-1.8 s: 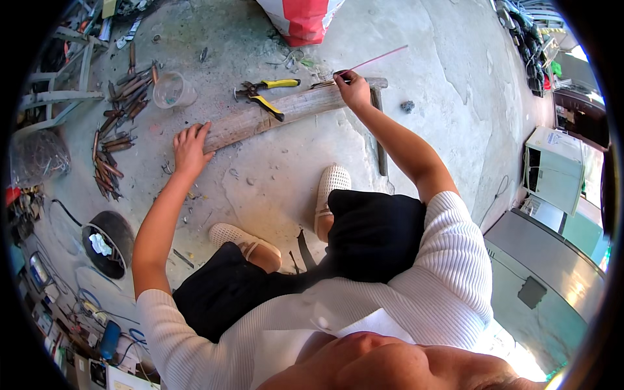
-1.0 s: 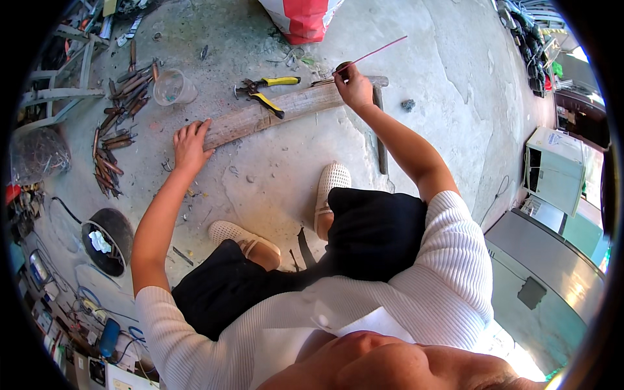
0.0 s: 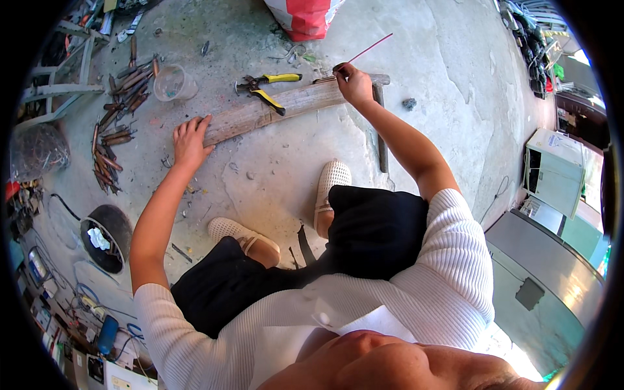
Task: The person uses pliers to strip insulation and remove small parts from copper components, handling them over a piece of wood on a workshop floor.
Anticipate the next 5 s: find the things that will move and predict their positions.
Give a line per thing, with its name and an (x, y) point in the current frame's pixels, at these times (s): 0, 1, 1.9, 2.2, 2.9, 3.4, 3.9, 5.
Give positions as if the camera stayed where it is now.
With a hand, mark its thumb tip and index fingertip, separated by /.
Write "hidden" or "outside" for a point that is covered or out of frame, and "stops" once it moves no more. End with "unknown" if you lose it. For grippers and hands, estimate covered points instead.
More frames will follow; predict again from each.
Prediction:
thin pink wire: (366, 51) (385, 59) (373, 61) (369, 63) (374, 64) (373, 64) (366, 66) (366, 66)
left hand: (210, 147)/(208, 116) (208, 147)/(206, 116) (208, 147)/(207, 116) (209, 147)/(208, 115) (209, 147)/(208, 115) (209, 147)/(208, 115) (215, 145)/(213, 113) (228, 204)/(228, 196)
right hand: (337, 74)/(337, 71) (341, 74)/(343, 75) (332, 74)/(336, 74) (328, 76)/(332, 77) (345, 67)/(344, 69) (347, 66)/(348, 70) (326, 89)/(333, 84) (276, 92)/(286, 86)

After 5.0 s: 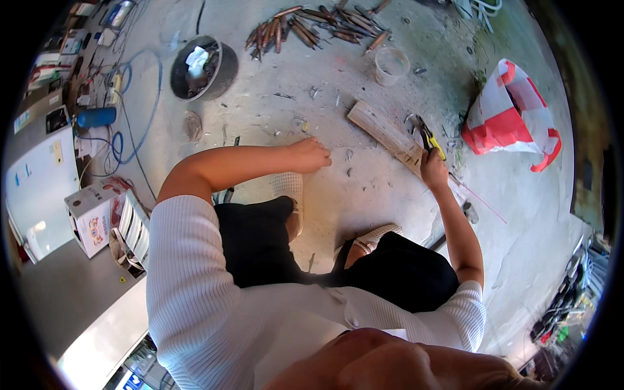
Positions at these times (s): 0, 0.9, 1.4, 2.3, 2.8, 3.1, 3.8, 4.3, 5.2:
yellow and black pliers: (427, 137) (387, 172) (352, 164) (350, 169) (349, 168) stops
bunch of copper tubes: (314, 26) (314, 26) (322, 28) (337, 45) (330, 57) (326, 71) (328, 72) (333, 69) (330, 77)
left hand: (314, 168)/(321, 163) (275, 40)/(255, 38) (302, 43)/(284, 31) (338, 25)/(329, 12) (330, 52)/(320, 43) (331, 25)/(321, 21) (336, 35)/(332, 26) (371, 18)/(363, 9) (335, 65)/(336, 60)
right hand: (424, 149)/(431, 153) (394, 186)/(397, 186) (354, 180)/(360, 176) (348, 187)/(354, 182) (346, 187)/(352, 181) (344, 189)/(350, 185) (340, 190)/(347, 187) (341, 190)/(349, 186) (338, 193)/(344, 189)

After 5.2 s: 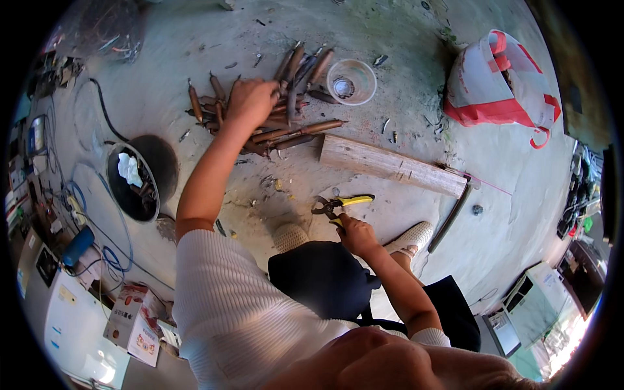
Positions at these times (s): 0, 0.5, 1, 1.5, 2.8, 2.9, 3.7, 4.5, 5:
yellow and black pliers: (336, 207) (338, 204) (333, 198) (334, 198) (334, 199) (334, 199) (333, 200) (342, 190) (337, 199)
small metal scraps: hidden hidden hidden hidden (241, 25) (248, 27) (259, 18) (325, 197) (149, 238)
left hand: (276, 96)/(274, 88) (262, 63)/(252, 62) (239, 65)/(233, 61) (239, 62)/(233, 56) (250, 25)/(248, 31) (257, 26)/(251, 31) (267, 18)/(256, 18) (324, 190)/(334, 197) (152, 235)/(153, 233)
right hand: (339, 230)/(343, 222) (341, 227)/(346, 218) (338, 223)/(343, 214) (340, 222)/(343, 213) (340, 222)/(344, 213) (340, 223)/(343, 213) (339, 224)/(341, 215) (344, 217)/(349, 207) (339, 213)/(346, 201)

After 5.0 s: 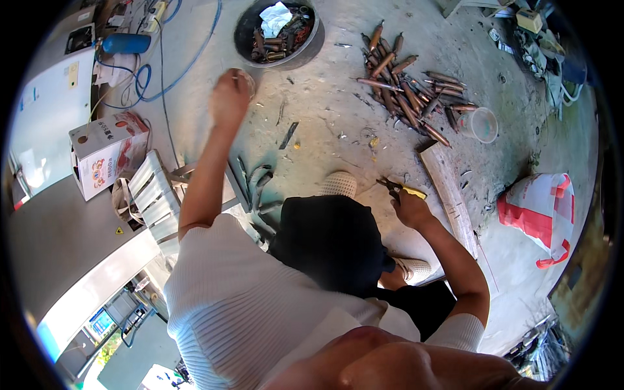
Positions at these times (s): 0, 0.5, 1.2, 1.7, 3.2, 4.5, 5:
yellow and black pliers: (399, 191) (400, 186) (401, 187) (420, 155) (412, 208) (429, 196) (428, 196)
slim copper tube: (378, 85) (378, 85) (378, 85) (378, 85) (391, 90) (449, 172) (448, 171)
small metal scraps: (237, 76) (223, 77) hidden hidden hidden hidden hidden
left hand: (246, 76)/(244, 77) (228, 78)/(224, 80) (278, 75)/(269, 69) (399, 150)/(398, 170) (373, 95)/(369, 89) (439, 160)/(436, 156) (439, 160)/(435, 156)
right hand: (393, 202)/(402, 198) (395, 199)/(403, 197) (397, 196)/(405, 189) (420, 172)/(418, 178) (399, 213)/(398, 213) (412, 203)/(409, 204) (413, 202)/(409, 207)

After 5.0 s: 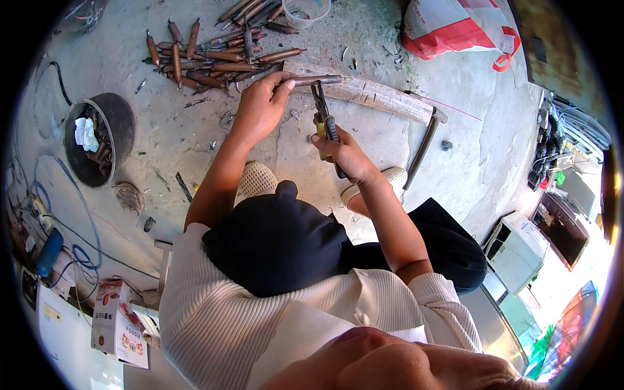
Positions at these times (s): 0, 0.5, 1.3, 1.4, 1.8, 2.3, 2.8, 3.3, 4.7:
yellow and black pliers: (323, 115) (323, 116) (325, 115) (325, 115) (325, 114) (325, 114) (326, 117) (340, 112) (336, 115)
slim copper tube: (311, 80) (315, 81) (315, 80) (315, 80) (317, 80) (317, 81) (318, 84) (341, 80) (330, 86)
left hand: (292, 81)/(289, 79) (292, 81)/(290, 78) (296, 80)/(291, 78) (296, 80)/(290, 77) (297, 80)/(293, 77) (298, 81)/(295, 79) (301, 83)/(294, 76) (339, 158)/(330, 149) (327, 138)/(319, 118)
right hand: (312, 137)/(317, 141) (313, 139)/(314, 131) (314, 137)/(317, 138) (314, 137)/(317, 138) (314, 137)/(317, 138) (314, 137)/(318, 137) (316, 138)/(319, 139) (330, 124)/(327, 127) (324, 134)/(328, 130)

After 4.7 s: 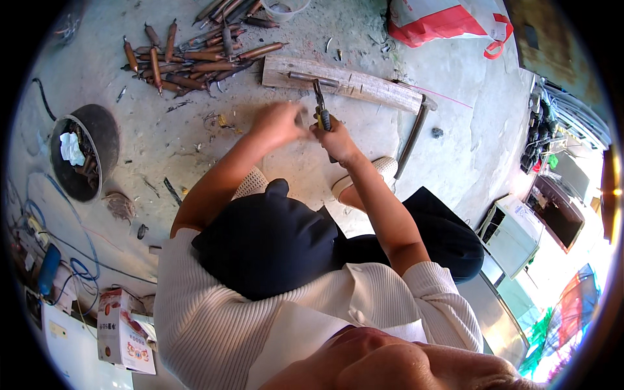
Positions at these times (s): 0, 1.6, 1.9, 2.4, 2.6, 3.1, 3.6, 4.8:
left hand: (314, 134)/(304, 112) (297, 81)/(290, 75) (297, 81)/(290, 76) (297, 82)/(292, 77) (297, 81)/(292, 77) (298, 82)/(292, 77) (297, 81)/(292, 77) (340, 162)/(333, 147)
right hand: (310, 128)/(315, 123) (307, 129)/(311, 127) (306, 130)/(311, 129) (307, 128)/(314, 131) (307, 129)/(314, 132) (307, 131)/(310, 122) (306, 131)/(310, 127) (315, 115)/(316, 118)

